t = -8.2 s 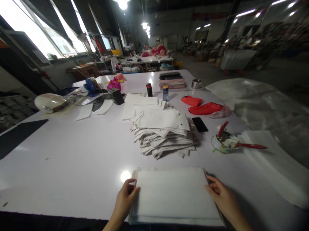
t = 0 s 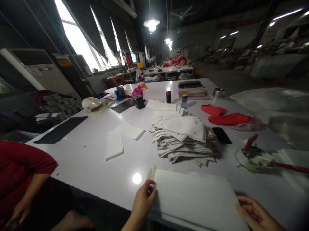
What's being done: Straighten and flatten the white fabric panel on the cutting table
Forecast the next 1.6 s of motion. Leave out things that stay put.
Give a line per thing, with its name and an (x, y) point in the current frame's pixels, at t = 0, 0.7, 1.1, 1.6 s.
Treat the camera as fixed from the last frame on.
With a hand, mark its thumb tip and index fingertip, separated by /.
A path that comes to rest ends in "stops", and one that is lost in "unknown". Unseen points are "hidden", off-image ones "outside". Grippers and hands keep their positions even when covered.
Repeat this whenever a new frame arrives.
left hand: (154, 190)/(155, 185) (157, 189)/(155, 185) (157, 188)/(155, 185) (154, 189)/(160, 175)

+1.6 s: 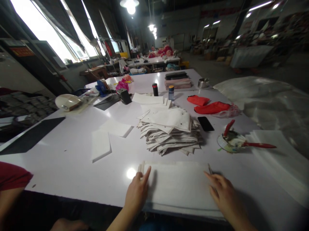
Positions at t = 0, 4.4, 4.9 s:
white fabric panel: (101, 144) (144, 169) (180, 183)
left hand: (142, 184)/(149, 170) (102, 168)/(106, 169) (142, 181)/(141, 173)

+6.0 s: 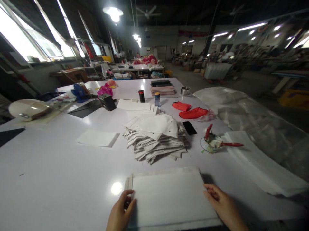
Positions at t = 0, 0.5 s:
left hand: (136, 199)/(133, 194) (135, 199)/(141, 186)

